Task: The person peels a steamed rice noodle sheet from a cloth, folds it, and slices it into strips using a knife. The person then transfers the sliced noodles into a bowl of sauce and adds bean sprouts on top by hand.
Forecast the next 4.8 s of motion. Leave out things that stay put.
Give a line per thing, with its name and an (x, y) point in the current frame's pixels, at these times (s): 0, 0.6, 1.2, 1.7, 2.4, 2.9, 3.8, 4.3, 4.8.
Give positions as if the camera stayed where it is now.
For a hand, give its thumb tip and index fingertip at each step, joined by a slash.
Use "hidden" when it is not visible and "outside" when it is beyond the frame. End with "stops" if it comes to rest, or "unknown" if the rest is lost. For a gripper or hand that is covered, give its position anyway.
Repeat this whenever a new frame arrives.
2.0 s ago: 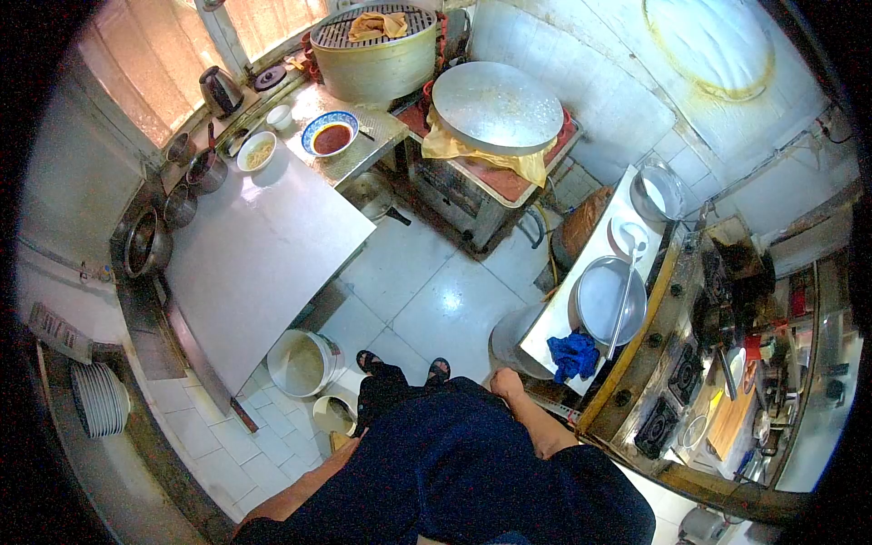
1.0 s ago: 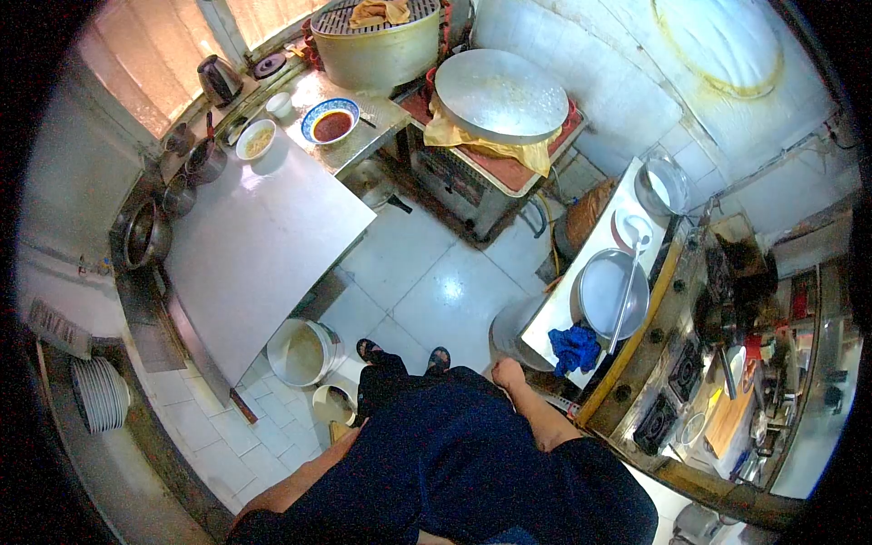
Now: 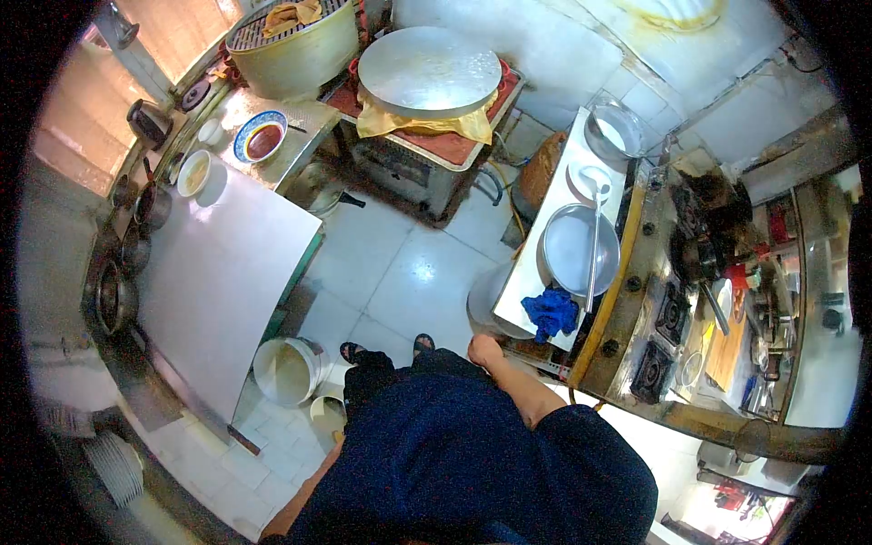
large round metal steamer lid: (429, 71) (429, 71) (429, 71) (429, 71) (429, 71) (429, 71) (433, 74) (440, 6) outside
left hand: (351, 430)/(357, 411) (361, 449)/(360, 429) (348, 453)/(349, 431) (356, 338)/(338, 327) (354, 300)/(336, 288) (362, 299)/(345, 292) (351, 80)/(350, 86) outside outside
right hand: (471, 346)/(475, 350) (469, 341)/(473, 344) (463, 329)/(472, 329) (429, 268)/(434, 270) (425, 213)/(422, 213) (400, 258)/(402, 260) (507, 81)/(507, 84) outside outside

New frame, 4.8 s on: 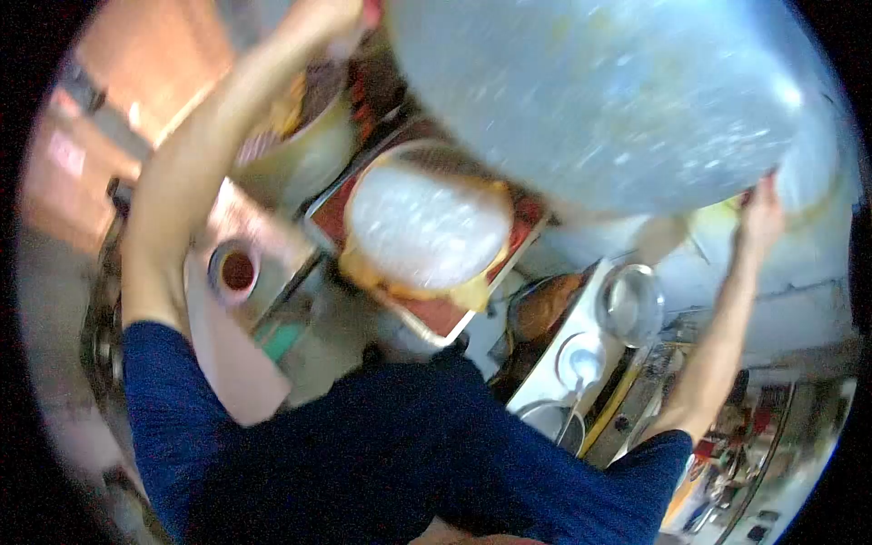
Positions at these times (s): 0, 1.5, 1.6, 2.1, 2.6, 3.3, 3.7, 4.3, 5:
large round metal steamer lid: (593, 89) (713, 168) (714, 158) (492, 276) stops
yellow steaming cloth: (422, 279) (422, 279) (422, 279) (422, 227) (422, 230) (416, 221) (363, 235) (143, 406) (120, 432)
white steamed rice noodle sheet: (428, 225) (428, 225) (428, 225) (428, 225) (422, 233) (418, 229) (385, 233) (187, 346) (138, 402)
left hand: outside (486, 86)/(470, 92) (438, 109)/(428, 112) (355, 171)/(354, 167) (376, 154)/(383, 152) (335, 167)/(338, 165) (264, 194)/(265, 192) (75, 373)/(81, 370) (85, 438)/(88, 435)
right hand: (758, 177)/(754, 169) (792, 274)/(794, 269) (791, 274)/(794, 270) (606, 244)/(605, 243) (499, 196)/(492, 192) (533, 192)/(536, 194) (555, 204)/(559, 203) (338, 307)/(346, 256) (105, 365)/(107, 359)

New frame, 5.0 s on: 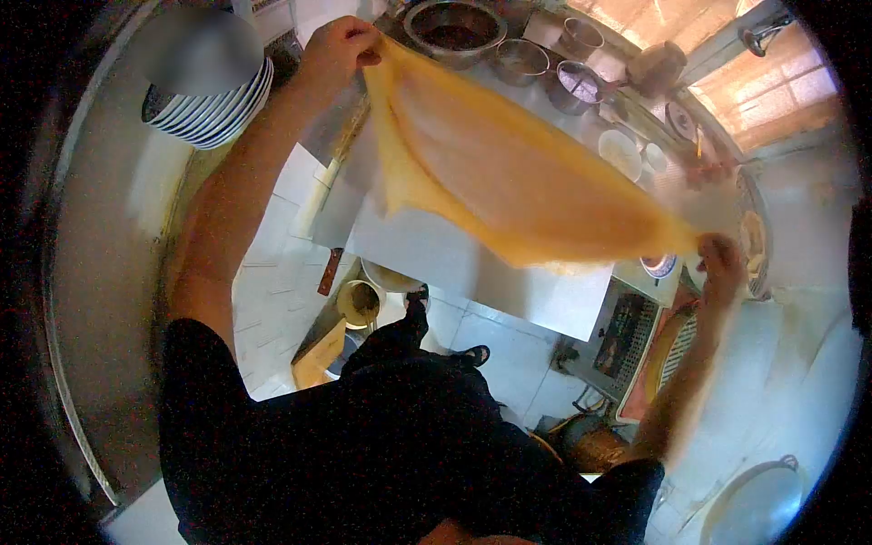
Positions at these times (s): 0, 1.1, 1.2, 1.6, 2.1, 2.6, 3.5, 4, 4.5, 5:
yellow steaming cloth: (511, 170) (467, 203) (471, 200) (468, 200) (471, 206) (463, 206) (467, 208) (470, 210) (468, 206) (467, 203)
white steamed rice noodle sheet: (511, 166) (461, 222) stops
left hand: (377, 29)/(381, 34) (359, 188)/(361, 185) (385, 169)/(386, 167) (414, 117)/(420, 109) (419, 125)/(425, 117) (409, 122)/(422, 110) (368, 222)/(376, 217) (355, 231)/(357, 229) (358, 208)/(361, 205) (362, 201)/(360, 201)
right hand: (710, 243)/(706, 237) (572, 283)/(571, 278) (562, 248)/(560, 242) (580, 188)/(584, 172) (573, 185)/(576, 171) (563, 186)/(570, 165) (543, 307)/(540, 293) (542, 311)/(541, 304) (555, 281)/(555, 281) (554, 272)/(555, 271)

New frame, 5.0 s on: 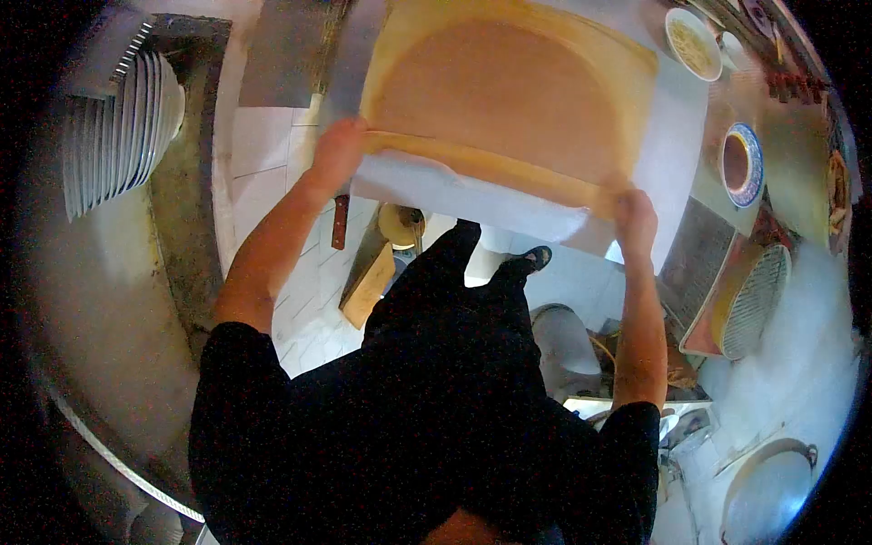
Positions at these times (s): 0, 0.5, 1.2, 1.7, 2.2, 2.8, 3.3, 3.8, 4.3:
yellow steaming cloth: (501, 102) (510, 99) (495, 96) (502, 103) (516, 107) (519, 105) (517, 97) stops
dark chopstick: hidden hidden (743, 213) (666, 203) (523, 198) (455, 193) (427, 173) (444, 183) (464, 196)
left hand: (359, 135)/(358, 135) (364, 129)/(357, 127) (324, 175)/(317, 177) (372, 167)/(367, 166) (372, 145)/(374, 129) (370, 150)/(372, 141) (371, 143)/(371, 119) stops
right hand: (621, 198)/(623, 196) (626, 198)/(626, 195) (745, 219)/(744, 216) (743, 252)/(744, 261) (570, 238)/(563, 226) (517, 228)/(496, 208) (487, 211)/(458, 186) (499, 217)/(473, 199) (523, 233)/(498, 214)

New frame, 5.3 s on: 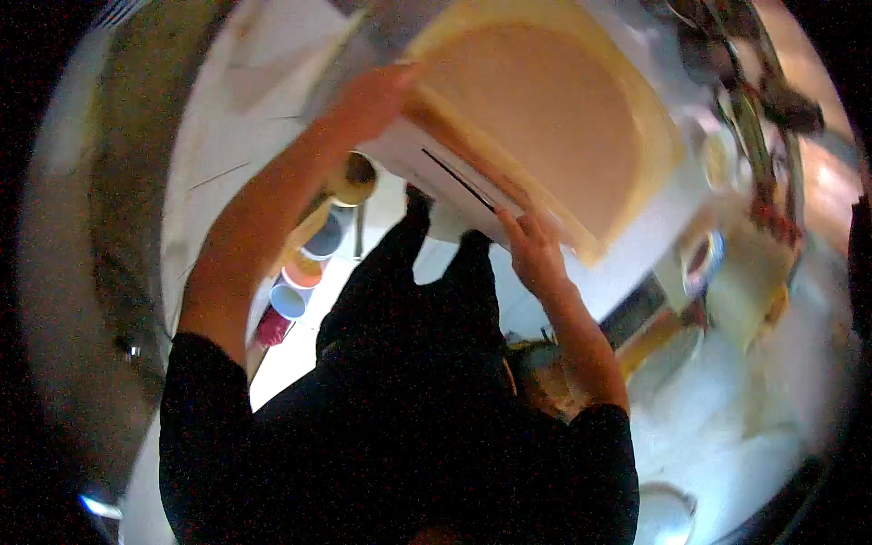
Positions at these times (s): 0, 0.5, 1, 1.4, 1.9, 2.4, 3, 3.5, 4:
yellow steaming cloth: (538, 123) (541, 145) (536, 151) (535, 142) (577, 158) (573, 157) (589, 158) (599, 139) (589, 133)
dark chopstick: (461, 181) (590, 251) (588, 257) (591, 258) (584, 263) (578, 263) (587, 257) (645, 277) (594, 254)
left hand: (409, 90)/(425, 73) (391, 81)/(411, 65) (407, 83)/(417, 70) (399, 81)/(410, 69) (591, 233)/(590, 229) (596, 229)/(591, 226) (614, 217)/(611, 212) (621, 192)/(615, 184) (615, 187)/(612, 182)
right hand: (527, 237)/(515, 212) (622, 304)/(617, 275) (621, 301)/(615, 278) (622, 307)/(619, 283) (609, 303)/(606, 278) (610, 305)/(605, 281) (619, 300)/(617, 275) (630, 307)/(632, 300) (629, 286)/(626, 268)

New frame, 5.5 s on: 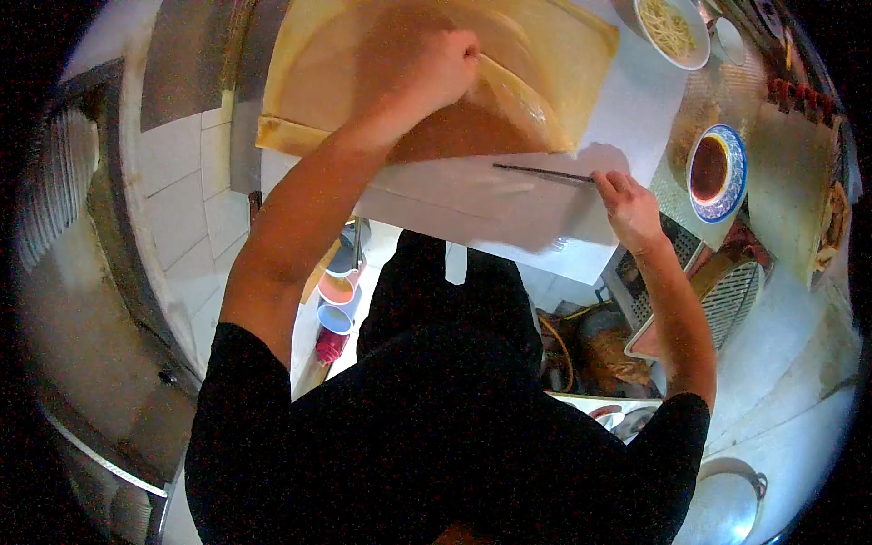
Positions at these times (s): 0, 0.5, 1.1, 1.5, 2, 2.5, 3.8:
yellow steaming cloth: (443, 89) (433, 81) (386, 69) (373, 67) (383, 71) (384, 61) (420, 23)
dark chopstick: (545, 172) (653, 147) (467, 5) outside (529, 7) (557, 2) (688, 1)
left hand: (471, 56)/(473, 55) (425, 50)/(429, 40) (267, 120)/(277, 103) (263, 117)/(268, 110) (255, 115)/(258, 107) (256, 72)/(258, 69) outside
right hand: (610, 198)/(598, 173) (626, 169)/(625, 166) (476, 53)/(484, 51) (485, 74)/(480, 69) (521, 74)/(524, 75) (541, 64)/(553, 69) (651, 45)/(652, 48)

